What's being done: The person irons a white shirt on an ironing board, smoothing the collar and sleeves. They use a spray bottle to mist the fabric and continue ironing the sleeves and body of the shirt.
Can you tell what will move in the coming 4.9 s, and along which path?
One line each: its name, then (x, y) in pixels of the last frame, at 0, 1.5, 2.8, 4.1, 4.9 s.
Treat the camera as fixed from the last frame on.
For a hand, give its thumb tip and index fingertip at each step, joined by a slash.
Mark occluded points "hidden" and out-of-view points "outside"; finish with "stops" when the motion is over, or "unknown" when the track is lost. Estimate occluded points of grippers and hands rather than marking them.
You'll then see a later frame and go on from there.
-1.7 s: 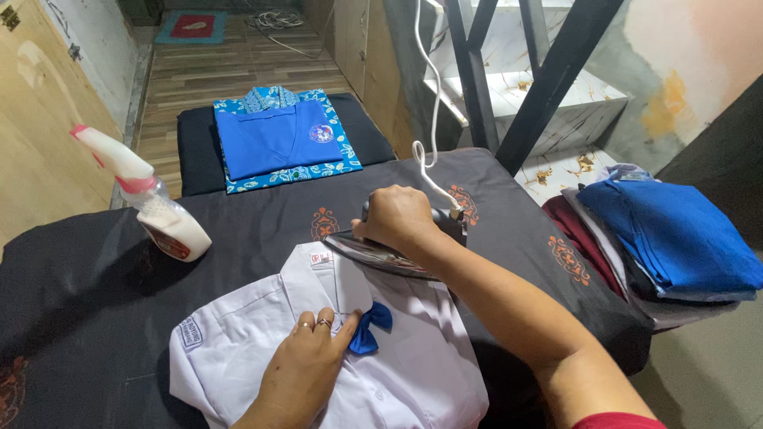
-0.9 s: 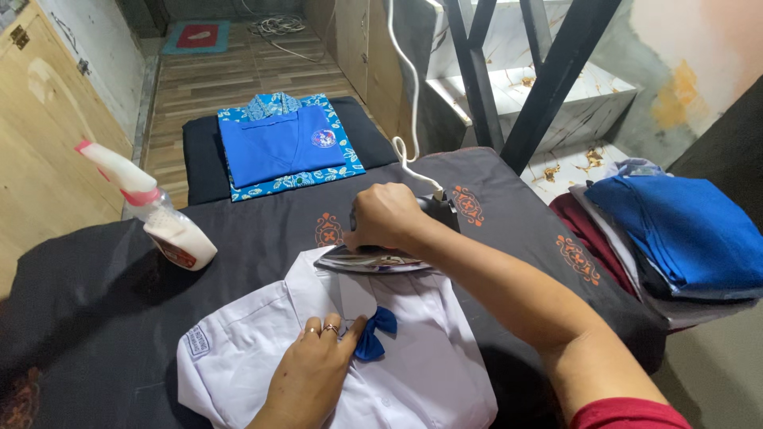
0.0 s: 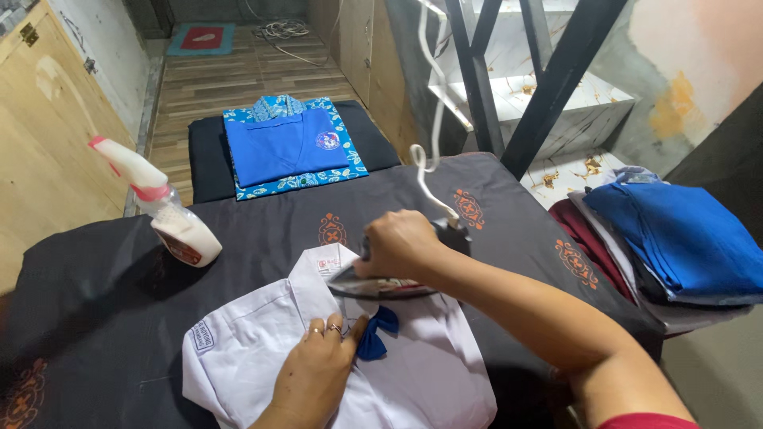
black electric iron: (399, 274) (422, 274) (370, 268) (360, 267) (356, 260)
left hand: (340, 355)/(361, 310) (324, 338)/(339, 321) (290, 309)/(271, 285) (309, 331)/(264, 287) (305, 332)/(260, 292)
right hand: (358, 268)/(382, 251) (374, 260)/(405, 250) (331, 262)/(352, 246) (316, 249)/(337, 243) (311, 244)/(336, 238)

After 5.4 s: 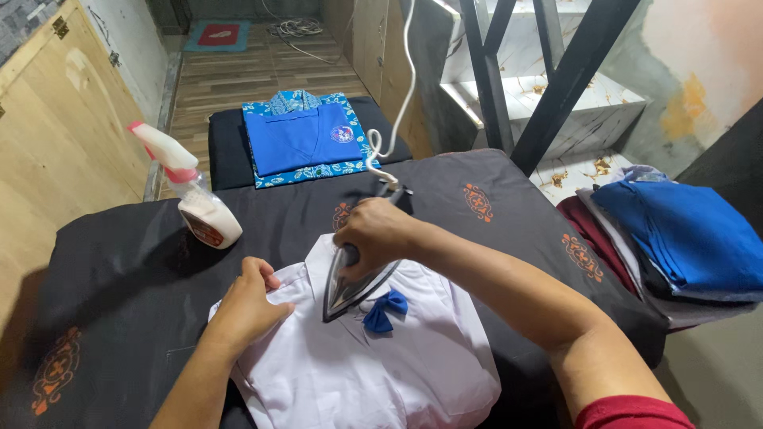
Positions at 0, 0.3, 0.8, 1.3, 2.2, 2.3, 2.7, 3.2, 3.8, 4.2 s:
black electric iron: (361, 260) (349, 254) (339, 257) (334, 266) (412, 234) (412, 227) (475, 146) (444, 168) (459, 166) (459, 166)
left hand: (292, 308)/(268, 274) (286, 306)/(265, 275) (273, 301)/(264, 273) (272, 302)/(267, 272) (342, 319)/(296, 265) (341, 323)/(309, 264) (343, 340)/(382, 302) (354, 337)/(374, 318) (314, 285)/(295, 279) (192, 306)/(172, 310)
right hand: (349, 273)/(358, 253) (338, 268)/(339, 244) (329, 268)/(332, 250) (324, 282)/(328, 259) (371, 216)/(394, 212) (374, 209)/(394, 206) (477, 110)/(477, 127) (467, 137)/(460, 156) (451, 277)/(458, 271) (394, 228)/(399, 230)

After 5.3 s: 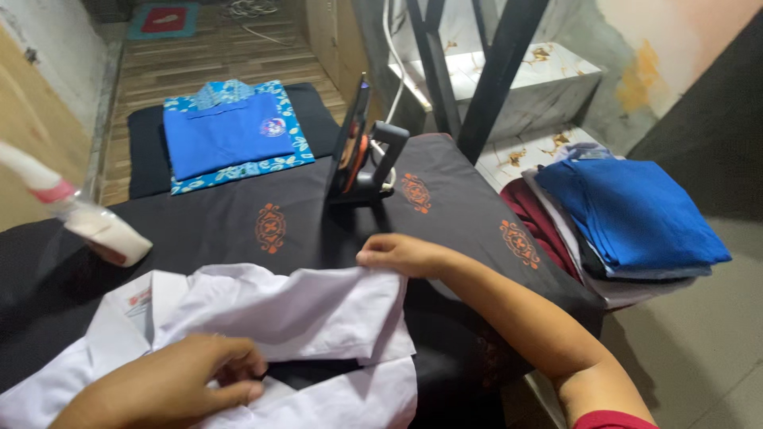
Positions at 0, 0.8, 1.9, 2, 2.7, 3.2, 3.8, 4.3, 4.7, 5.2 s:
white shirt with blue bow tie: (238, 334) (238, 317) (217, 322) (229, 313) (239, 317) (235, 310) (232, 310) (230, 305) (232, 308) (240, 317)
left hand: (259, 396)/(257, 379) (289, 250)/(285, 258) (330, 262)/(326, 246) (383, 276)/(381, 260) (434, 279)/(437, 265) (440, 215)/(438, 238) (445, 225)/(453, 213) (451, 241)/(436, 216) (422, 245)/(416, 229) (384, 261)/(388, 257)
right hand: (363, 254)/(364, 265) (423, 236)/(400, 200) (459, 222)/(465, 224) (453, 226)/(461, 226) (457, 240)/(463, 239) (452, 246)/(447, 229) (451, 244)/(448, 240) (452, 241)/(455, 231) (465, 221)/(472, 205) (470, 204)/(480, 185)

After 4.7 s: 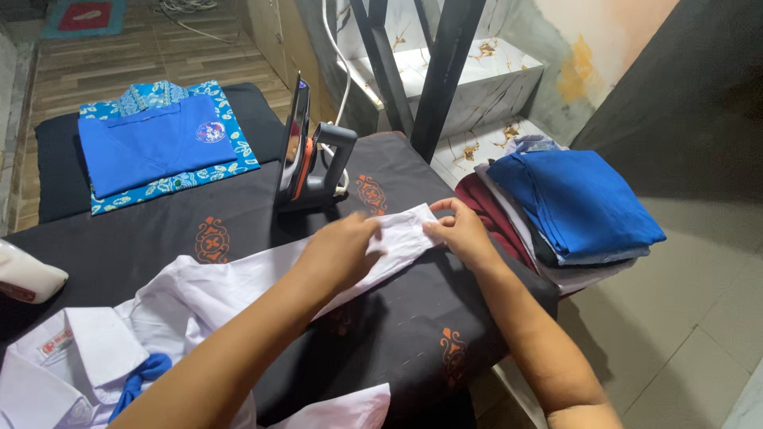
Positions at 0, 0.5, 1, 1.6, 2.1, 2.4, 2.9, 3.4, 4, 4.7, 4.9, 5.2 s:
white shirt with blue bow tie: (179, 340) (189, 347) (189, 352) (185, 349) (194, 351) (191, 354) (191, 355) (193, 351) (189, 354) (176, 409) (196, 385) (199, 384)
left hand: (382, 255)/(374, 238) (344, 274)/(348, 270) (342, 314)/(338, 289) (391, 254)/(385, 257) (387, 259)/(388, 260) (389, 269)/(391, 267) (383, 272)/(387, 268) (391, 279)/(398, 274) (365, 285)/(369, 278) (270, 358)/(280, 330) (192, 239)/(192, 238) (226, 251)/(217, 278)
right hand: (425, 226)/(431, 209) (428, 209)/(437, 189) (429, 225)/(437, 208) (435, 203)/(443, 190) (441, 222)/(419, 191) (461, 216)/(436, 181) (409, 240)/(403, 220) (437, 226)/(427, 210) (407, 267)/(409, 265) (442, 281)/(418, 274) (403, 221)/(398, 215) (400, 200)/(419, 220)

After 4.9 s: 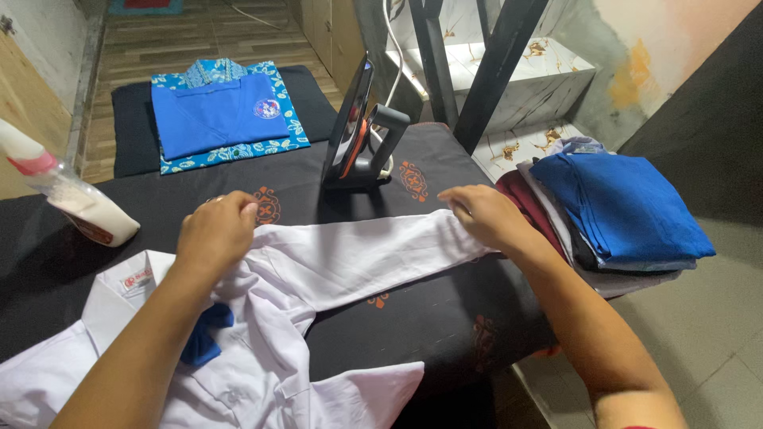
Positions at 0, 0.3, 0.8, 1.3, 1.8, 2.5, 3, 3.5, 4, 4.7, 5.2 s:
white shirt with blue bow tie: (244, 340) (242, 340) (238, 342) (230, 347) (232, 345) (234, 345) (228, 350) (244, 339) (243, 334) (251, 334) (250, 330)
spray bottle with pink trigger: (72, 197) (72, 197) (72, 197) (72, 197) (72, 197) (72, 197) (72, 197) (72, 197) (91, 184) (336, 298) (346, 305)
left hand: (253, 204)/(250, 204) (277, 220)/(266, 244) (292, 233)/(298, 220) (301, 276)/(290, 243) (176, 243)/(166, 260) (291, 267)/(254, 229) (319, 313)/(270, 243) (191, 227)/(189, 227) (111, 223)/(64, 176) (161, 231)/(122, 233) (170, 246)/(125, 210)
right hand: (451, 206)/(445, 200) (445, 187)/(461, 209) (429, 197)/(432, 191) (381, 261)/(393, 209) (255, 283)/(251, 238) (283, 283)/(280, 234) (412, 238)/(432, 199) (254, 245)/(254, 213) (41, 174)/(67, 123) (289, 267)/(276, 242) (297, 274)/(271, 252)

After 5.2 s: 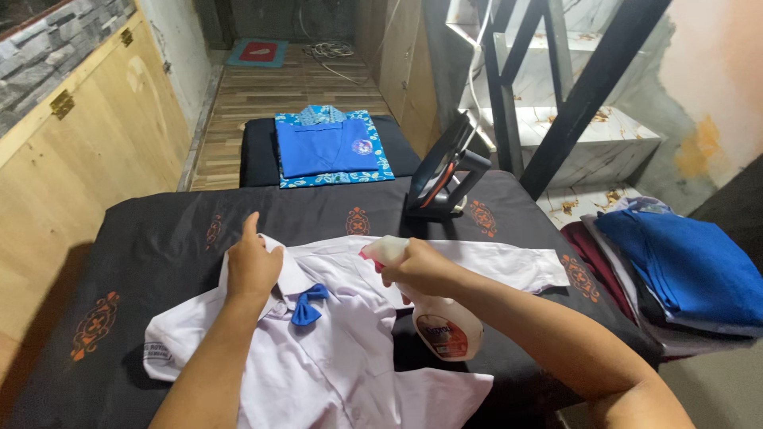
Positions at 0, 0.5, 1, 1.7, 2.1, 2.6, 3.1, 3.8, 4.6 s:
black electric iron: (446, 174) (446, 174) (446, 174) (446, 174) (446, 174) (446, 174) (438, 177) (521, 225) (508, 179)
white shirt with blue bow tie: (322, 334) (312, 334) (331, 312) (320, 326) (320, 326) (320, 326) (320, 326) (350, 296) (348, 293)
spray bottle with pink trigger: (433, 306) (553, 354) (614, 358) (475, 288) (265, 189) (230, 194) (255, 206) stops
left hand: (279, 247)/(253, 214) (391, 285)/(379, 244) (442, 323)/(435, 274) (429, 328)/(426, 286) (268, 225)/(251, 198) (244, 224)/(202, 203) (401, 307)/(393, 260) (459, 310)/(454, 298) (525, 303)/(523, 287)
right hand: (387, 280)/(365, 260) (499, 314)/(476, 284) (571, 305)/(559, 276) (441, 256)/(427, 218) (288, 215)/(286, 184) (357, 234)/(355, 228) (455, 176)/(455, 167) (499, 212)/(521, 204) (542, 149)/(540, 174)

